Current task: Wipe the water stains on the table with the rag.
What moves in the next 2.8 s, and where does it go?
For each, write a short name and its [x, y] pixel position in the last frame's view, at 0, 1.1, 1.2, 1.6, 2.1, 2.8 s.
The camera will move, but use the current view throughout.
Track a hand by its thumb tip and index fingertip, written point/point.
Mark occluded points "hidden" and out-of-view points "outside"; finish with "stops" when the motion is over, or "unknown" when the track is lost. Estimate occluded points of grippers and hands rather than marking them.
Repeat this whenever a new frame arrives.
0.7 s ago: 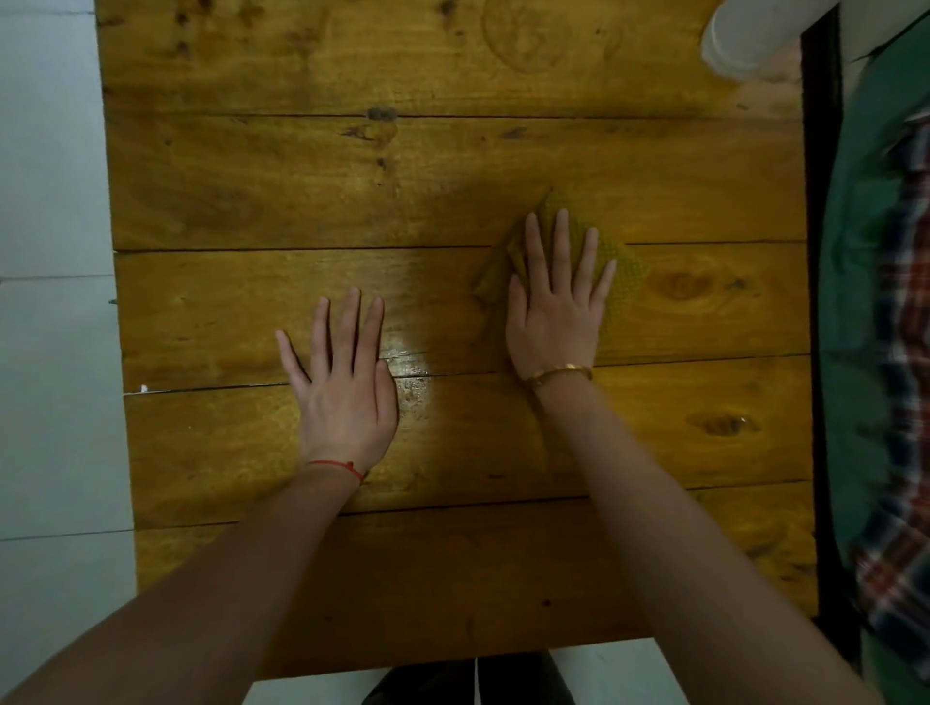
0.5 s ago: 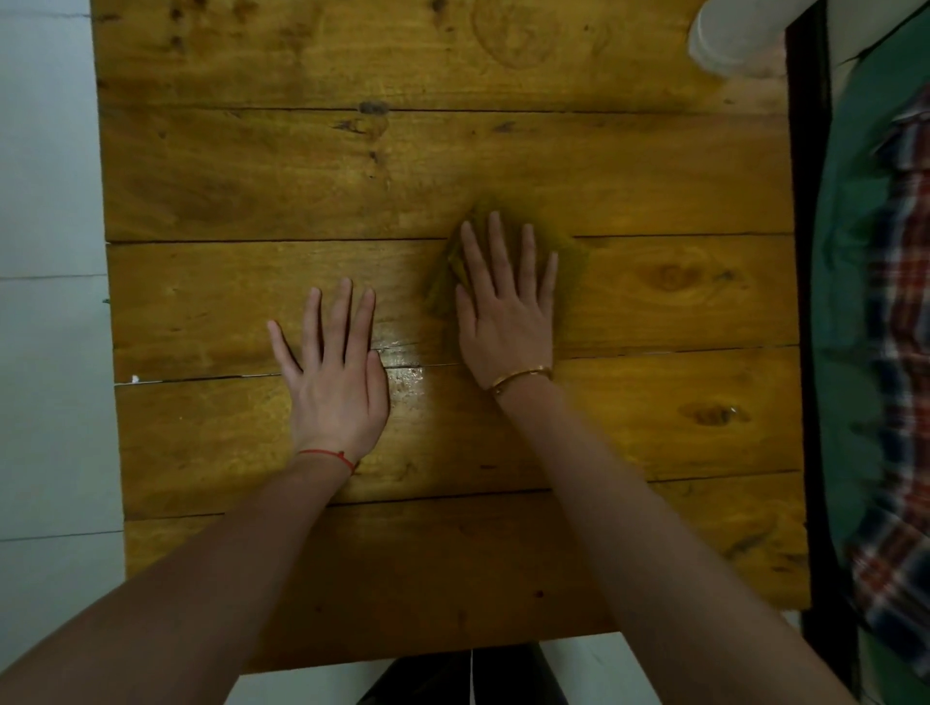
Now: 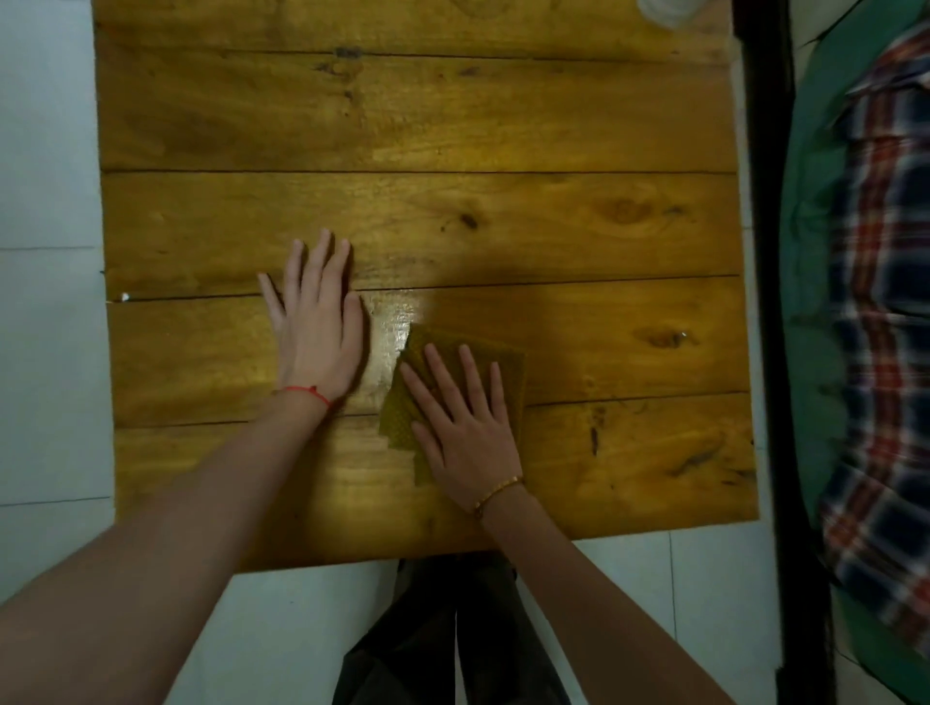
mustard yellow rag: [452, 398] [461, 421] [463, 421] [465, 429] [462, 421] [325, 248]
left hand: [349, 291]/[341, 244] [423, 452]/[396, 447] [422, 454]/[402, 452] [416, 466]/[396, 459] [418, 464]/[415, 460] [280, 276]/[263, 261]
right hand: [418, 422]/[415, 367] [508, 454]/[527, 460] [508, 457]/[520, 464] [505, 466]/[515, 470] [498, 442]/[515, 443] [359, 263]/[361, 251]

